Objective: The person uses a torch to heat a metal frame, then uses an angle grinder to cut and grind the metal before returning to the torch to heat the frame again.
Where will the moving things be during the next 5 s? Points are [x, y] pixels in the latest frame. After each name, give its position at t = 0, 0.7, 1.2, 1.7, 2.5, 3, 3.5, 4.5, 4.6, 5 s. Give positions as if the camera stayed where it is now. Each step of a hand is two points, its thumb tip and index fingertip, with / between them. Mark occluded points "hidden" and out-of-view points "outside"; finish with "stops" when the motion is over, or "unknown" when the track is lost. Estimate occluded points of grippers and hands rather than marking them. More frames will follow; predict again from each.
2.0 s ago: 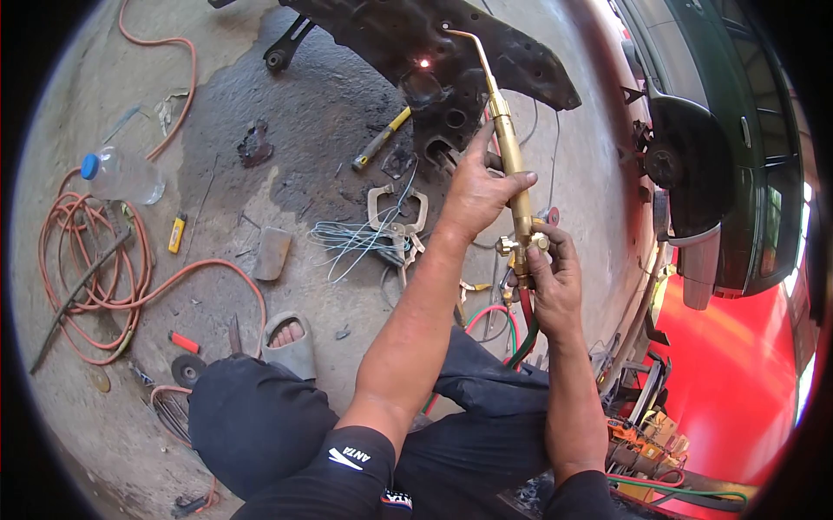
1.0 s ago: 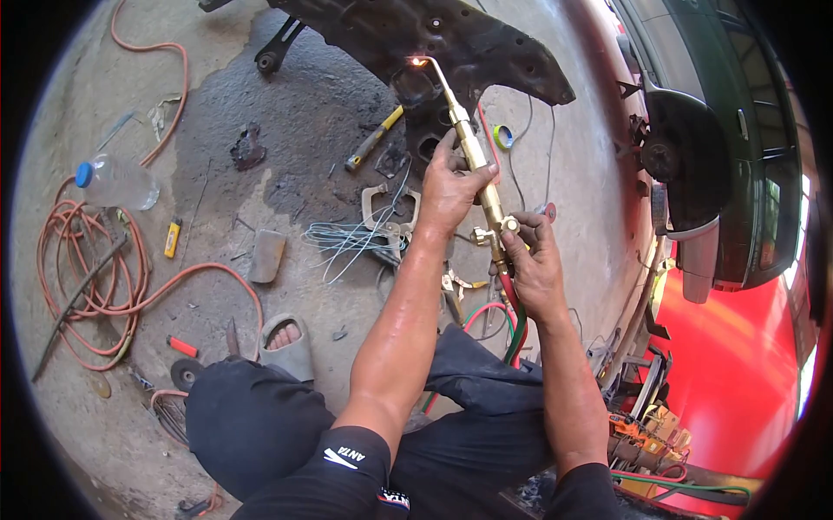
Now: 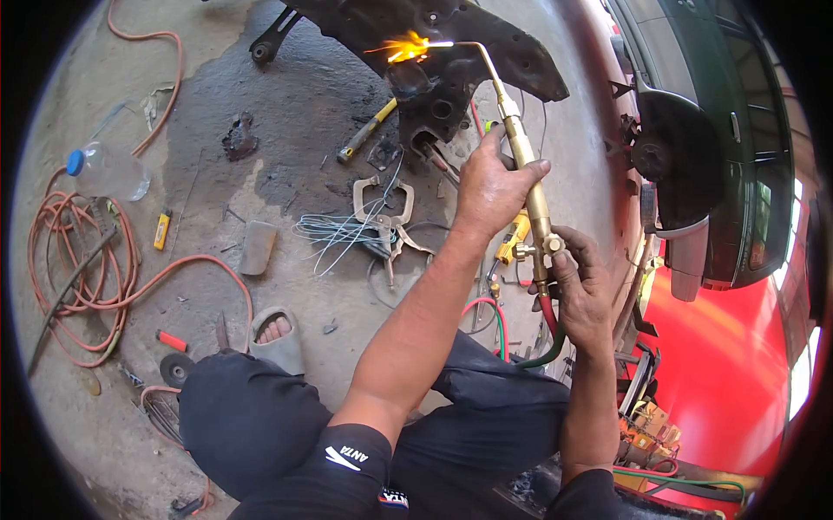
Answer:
brass gas torch: [523, 153] [446, 161] [446, 161] [445, 156] [450, 162] [449, 159] [449, 158] [448, 156] [447, 156] [451, 162]
left hand: [542, 165]/[506, 129] [459, 168]/[434, 147] [462, 172]/[432, 139] [463, 169]/[431, 133] [467, 173]/[438, 138] [467, 171]/[436, 136] [467, 171]/[435, 136] [466, 169]/[434, 133] [467, 168]/[434, 132] [469, 174]/[438, 139]
right hand: [553, 255]/[551, 229] [436, 262]/[442, 234] [431, 255]/[436, 231] [433, 253]/[442, 223] stops

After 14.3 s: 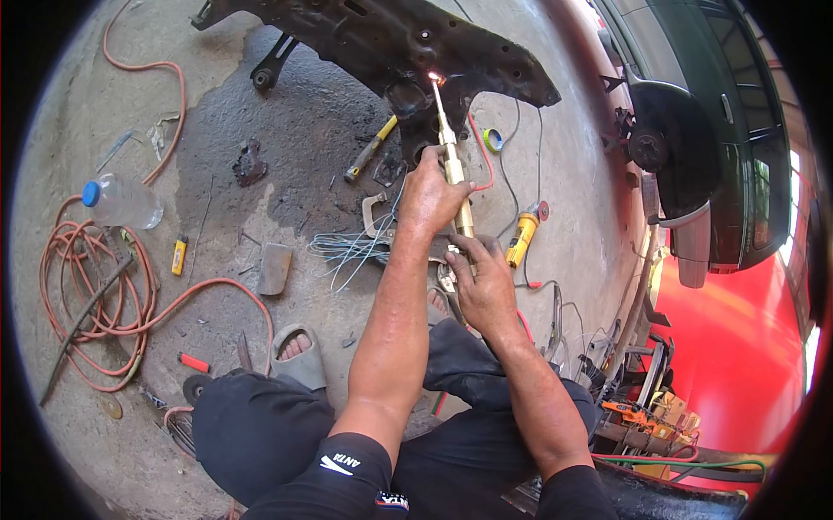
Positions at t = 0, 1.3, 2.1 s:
brass gas torch: [454, 174] [455, 174] [535, 149]
right hand: [452, 256]/[454, 239] [452, 252]/[455, 241] [535, 281]/[541, 234]

